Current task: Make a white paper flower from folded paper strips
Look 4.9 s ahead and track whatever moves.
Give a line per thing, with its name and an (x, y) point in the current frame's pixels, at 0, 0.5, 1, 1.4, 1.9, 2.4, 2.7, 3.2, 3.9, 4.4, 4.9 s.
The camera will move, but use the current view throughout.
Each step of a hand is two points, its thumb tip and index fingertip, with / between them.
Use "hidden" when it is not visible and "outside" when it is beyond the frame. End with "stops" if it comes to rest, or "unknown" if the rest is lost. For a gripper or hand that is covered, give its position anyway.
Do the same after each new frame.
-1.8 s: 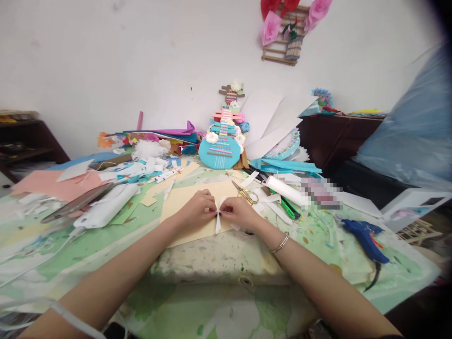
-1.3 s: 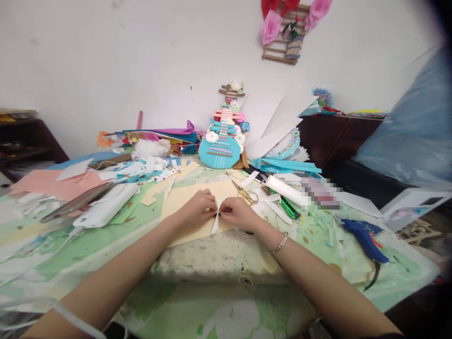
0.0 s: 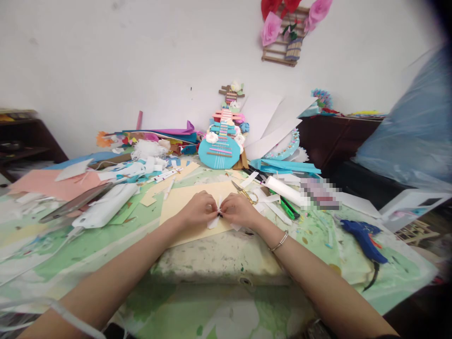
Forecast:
white paper flower: (218, 214) (218, 213) (220, 205) (213, 205) (212, 205) (214, 210) (214, 212) (213, 214) (211, 210) stops
left hand: (219, 212)/(216, 215) (215, 212)/(215, 216) (211, 196)/(211, 203) (198, 193)/(201, 192) (207, 204)/(203, 201) (212, 208)/(208, 203) (213, 211)/(211, 204) (216, 216)/(216, 203) (201, 209)/(209, 197) (187, 189)/(191, 187) (186, 194)/(186, 195)
right hand: (222, 214)/(221, 217) (223, 214)/(223, 218) (231, 197)/(230, 204) (229, 205)/(234, 210) (227, 207)/(225, 207) (222, 209)/(223, 204) (218, 214)/(219, 208) (217, 219)/(216, 209) (228, 208)/(224, 205) (244, 187)/(240, 186) (314, 185)/(311, 175)

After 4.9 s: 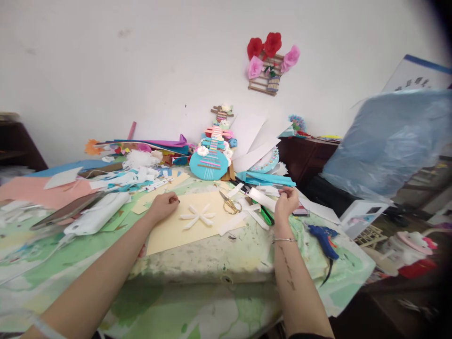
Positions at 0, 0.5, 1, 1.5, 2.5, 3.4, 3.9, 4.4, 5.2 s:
white paper flower: (198, 216) (198, 216) (199, 216) (199, 215) (205, 218) (207, 221) (206, 222) (206, 222) (203, 217)
thin wooden stick: hidden hidden hidden (261, 198) (210, 214) (210, 213) (210, 213) (209, 214) (211, 210)
left hand: (177, 202)/(177, 203) (179, 203)/(181, 203) (188, 210)/(189, 209) (190, 207)/(193, 206) (201, 216)/(202, 216) (199, 219)/(203, 218) (203, 220)/(203, 220) (206, 220)/(209, 221) (193, 209)/(199, 205)
right hand: (286, 195)/(284, 187) (257, 203)/(260, 201) (264, 195)/(264, 197) (276, 183)/(272, 185) (208, 216)/(207, 216) (210, 218)/(211, 218) (210, 220)/(212, 219) (211, 221)/(209, 219) (215, 211)/(209, 209)

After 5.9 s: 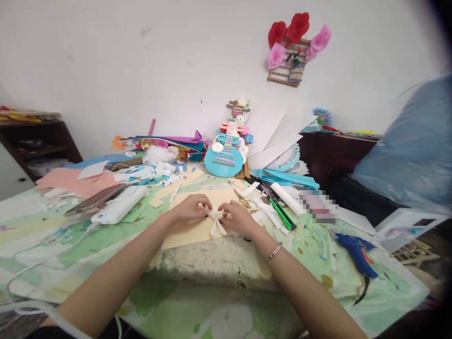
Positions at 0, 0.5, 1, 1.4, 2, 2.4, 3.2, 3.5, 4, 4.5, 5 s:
white paper flower: (215, 219) (210, 222) (211, 223) (212, 222) (206, 225) (208, 221) (212, 219) (209, 213) (210, 218) (210, 218) (213, 207)
thin wooden stick: (223, 213) (222, 212) (219, 212) (217, 213) (216, 214) (218, 214) (219, 214) (220, 216) (219, 199) stops
left hand: (207, 212)/(211, 211) (216, 216)/(214, 214) (212, 220)/(211, 217) (209, 219)/(207, 219) (208, 219)/(208, 218) (208, 221)/(210, 219) (213, 213)/(209, 218) (211, 200)/(207, 208) (213, 204)/(216, 204) (216, 206)/(218, 203) (214, 202)/(215, 193)
right hand: (221, 219)/(218, 212) (217, 220)/(218, 215) (214, 220)/(215, 217) (215, 217)/(216, 219) (215, 218)/(212, 220) (216, 218)/(214, 220) (217, 215)/(216, 216) (214, 209)/(209, 210) (218, 201)/(215, 197) (217, 203)/(219, 202) (218, 200)/(219, 200)

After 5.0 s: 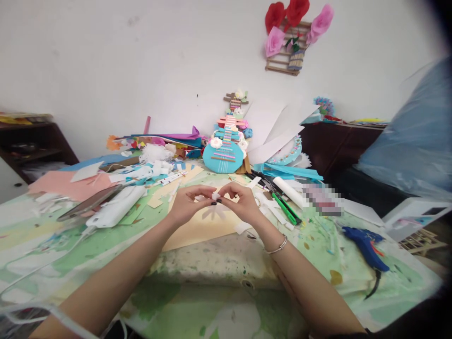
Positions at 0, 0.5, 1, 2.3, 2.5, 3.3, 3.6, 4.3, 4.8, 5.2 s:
left hand: (215, 201)/(215, 191) (214, 199)/(208, 195) (217, 201)/(217, 199) (219, 205)/(215, 197) (219, 205)/(215, 197) (218, 207)/(214, 196) (217, 202)/(211, 196) (218, 202)/(214, 196) (217, 201)/(214, 194) (214, 199)/(210, 199)

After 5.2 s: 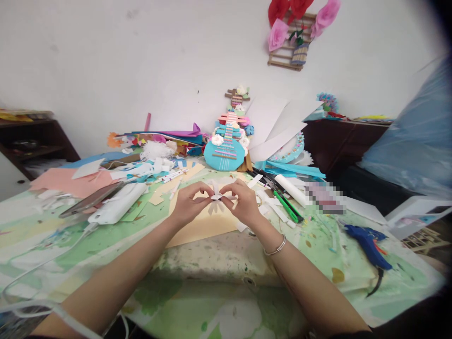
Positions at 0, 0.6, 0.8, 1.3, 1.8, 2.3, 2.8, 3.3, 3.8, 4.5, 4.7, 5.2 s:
white paper flower: (216, 201) (216, 213) (215, 215) (215, 216) (215, 214) (214, 213) (216, 220) stops
thin wooden stick: (227, 197) (230, 187) (240, 186) (229, 189) (224, 188) (227, 186) (223, 196) stops
left hand: (216, 196)/(212, 196) (218, 199)/(218, 193) (217, 196)/(217, 196) (217, 197)/(218, 193) (213, 192)/(216, 191) (212, 190)/(215, 191) (218, 199)/(219, 201) (218, 200)/(220, 200) stops
right hand: (223, 196)/(219, 195) (242, 178)/(230, 183) (274, 168)/(249, 176) (256, 171)/(247, 185) (250, 173)/(244, 184) (252, 170)/(260, 164) (224, 197)/(214, 195) (226, 198)/(213, 196) (226, 196)/(213, 196) (225, 199)/(223, 200) (223, 198)/(223, 201) (222, 197)/(224, 201)

